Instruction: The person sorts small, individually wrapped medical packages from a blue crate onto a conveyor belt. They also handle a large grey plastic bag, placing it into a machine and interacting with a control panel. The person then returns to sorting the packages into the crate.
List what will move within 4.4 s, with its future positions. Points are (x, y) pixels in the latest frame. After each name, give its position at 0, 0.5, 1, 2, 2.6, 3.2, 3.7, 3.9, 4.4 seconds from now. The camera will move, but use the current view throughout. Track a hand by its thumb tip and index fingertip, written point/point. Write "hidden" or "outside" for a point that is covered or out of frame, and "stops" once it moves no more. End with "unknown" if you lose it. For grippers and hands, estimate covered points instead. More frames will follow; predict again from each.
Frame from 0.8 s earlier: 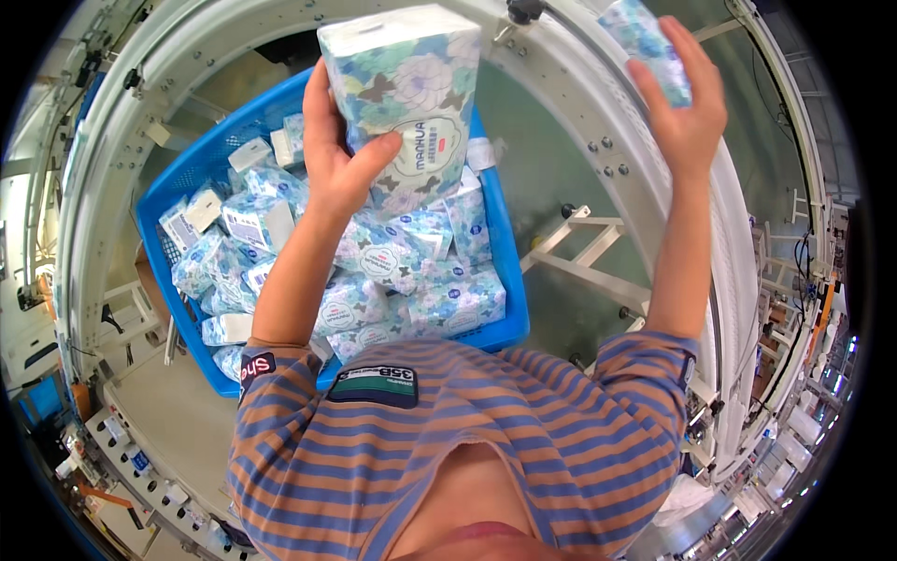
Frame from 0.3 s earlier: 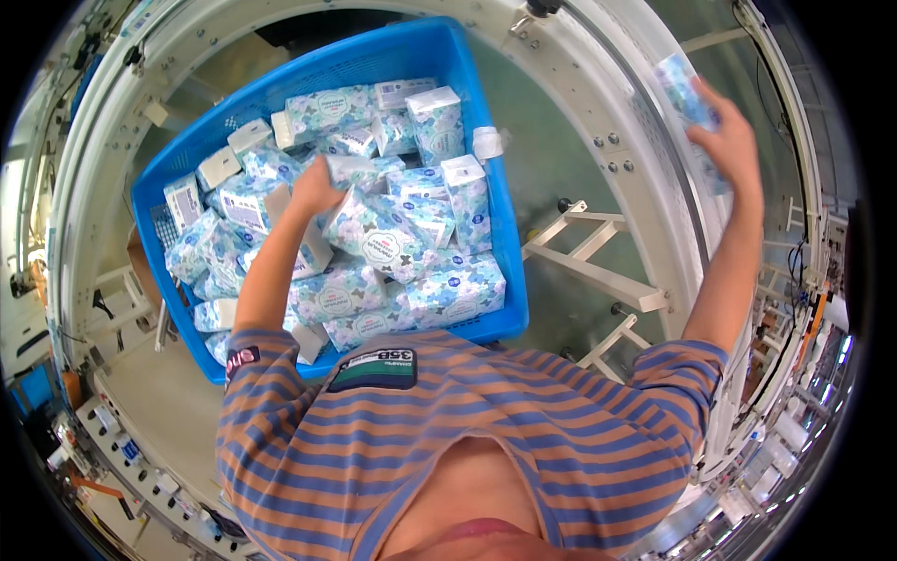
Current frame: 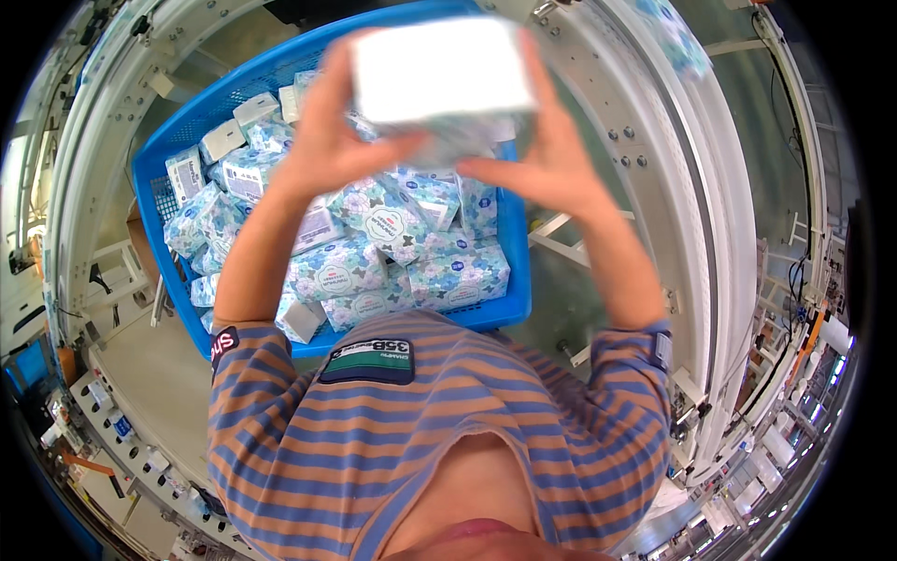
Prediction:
blue floral tissue pack: (443, 87) (687, 85) hidden hidden hidden hidden hidden hidden hidden
blue floral tissue pack: hidden (385, 136) (724, 138) hidden hidden hidden hidden hidden hidden
blue floral tissue pack: (252, 174) (252, 174) (280, 182) (685, 82) hidden hidden hidden hidden hidden
blue floral tissue pack: (314, 224) (314, 224) (314, 224) (322, 170) (692, 83) hidden hidden hidden hidden
blue floral tissue pack: hidden hidden hidden hidden (290, 160) (716, 137) hidden hidden hidden
blue floral tissue pack: hidden hidden (378, 159) (378, 159) (378, 159) (385, 152) (702, 164) (728, 155) hidden
blue floral tissue pack: (383, 217) (383, 217) (383, 217) (383, 217) (383, 217) (383, 217) (383, 217) (415, 204) (773, 201)
left hand: (401, 131)/(371, 45) (395, 190)/(361, 100) (271, 210)/(287, 156) (324, 206)/(307, 148) (316, 175)/(321, 133) (369, 171)/(357, 146) (426, 210)/(415, 138) (393, 229)/(395, 167) (479, 206)/(455, 168)
right hand: (488, 164)/(551, 40) (652, 115)/(683, 53) (733, 150)/(746, 113) (658, 128)/(687, 69) (704, 115)/(732, 80) (724, 153)/(742, 119) (661, 190)/(712, 169) (737, 159)/(765, 131) (740, 212)/(772, 195)

